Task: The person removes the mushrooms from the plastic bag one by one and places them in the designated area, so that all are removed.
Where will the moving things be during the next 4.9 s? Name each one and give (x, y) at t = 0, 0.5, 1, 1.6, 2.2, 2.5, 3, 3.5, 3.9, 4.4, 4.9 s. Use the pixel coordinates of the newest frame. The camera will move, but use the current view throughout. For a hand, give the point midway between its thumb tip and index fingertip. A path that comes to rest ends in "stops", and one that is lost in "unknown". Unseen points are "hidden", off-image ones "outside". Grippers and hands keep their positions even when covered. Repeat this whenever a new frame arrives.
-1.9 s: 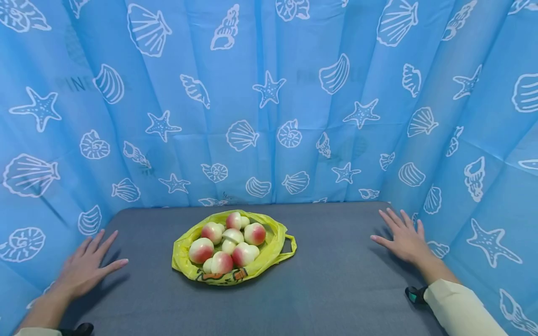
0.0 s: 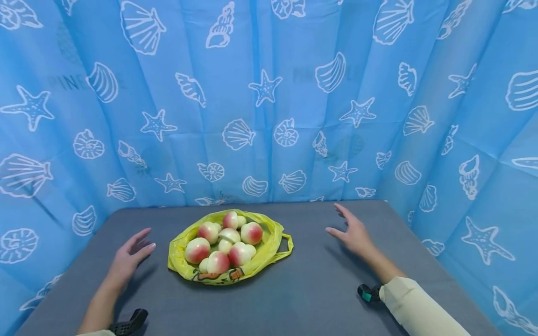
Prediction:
left hand: (158, 236) (159, 228) (167, 232) (183, 241) (187, 244) stops
right hand: (337, 217) (323, 216) (305, 215) (284, 214) (265, 205) (255, 202) (249, 212) (248, 223) (248, 231) (249, 234) (252, 235)

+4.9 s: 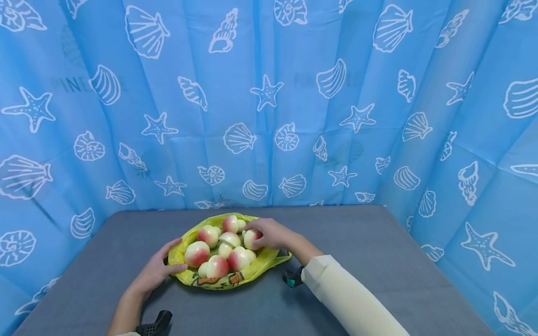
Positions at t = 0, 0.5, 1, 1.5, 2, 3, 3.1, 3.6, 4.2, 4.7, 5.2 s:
white and red mushroom: (252, 239) (261, 229) (282, 221) (298, 228) (302, 231) (298, 223) (298, 222) (291, 217) stops
right hand: (252, 238) (263, 231) (285, 222) (300, 229) (306, 230) (306, 219) (305, 218) (297, 214) stops

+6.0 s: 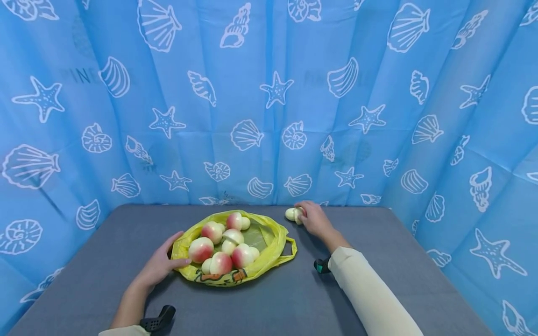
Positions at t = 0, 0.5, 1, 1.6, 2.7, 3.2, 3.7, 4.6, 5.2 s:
white and red mushroom: (245, 256) (245, 256) (245, 256) (245, 256) (245, 256) (245, 256) (242, 256) (247, 251) (259, 239)
right hand: (301, 212) (301, 208) (294, 204) (276, 204) (251, 233) (246, 249) (246, 254) (252, 248) (265, 236)

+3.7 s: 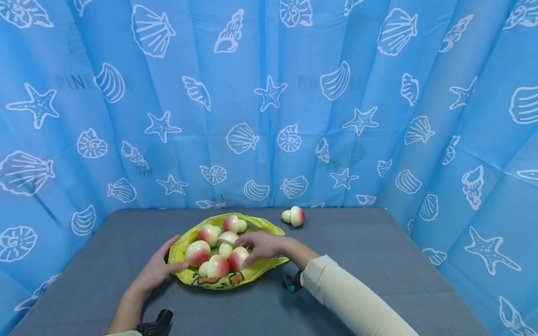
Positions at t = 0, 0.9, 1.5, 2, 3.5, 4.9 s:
white and red mushroom: (239, 259) (243, 253) (256, 241) (269, 232) (310, 240) (321, 233)
right hand: (243, 257) (248, 250) (261, 237) (275, 228) (316, 236) (330, 233)

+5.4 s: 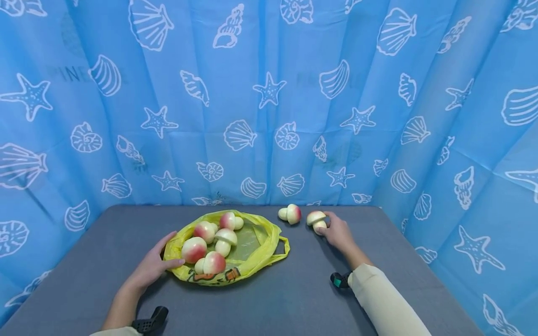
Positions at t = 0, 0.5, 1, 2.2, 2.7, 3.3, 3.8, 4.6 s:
white and red mushroom: (318, 222) (315, 216) stops
right hand: (326, 221) (323, 215) (323, 213) (321, 211) (325, 207) (317, 202) (302, 200) (269, 201)

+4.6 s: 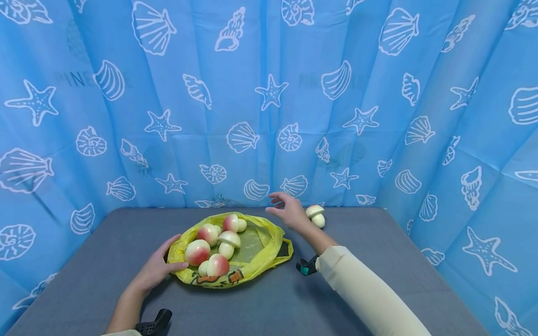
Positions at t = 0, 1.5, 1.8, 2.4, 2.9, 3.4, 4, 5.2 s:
white and red mushroom: (228, 244) (227, 247) (230, 249) (235, 254) (240, 250) (250, 241) (274, 232) (322, 242)
right hand: (272, 203) (227, 245) (231, 250) (236, 259) (239, 256) (249, 244) (273, 232) (321, 239)

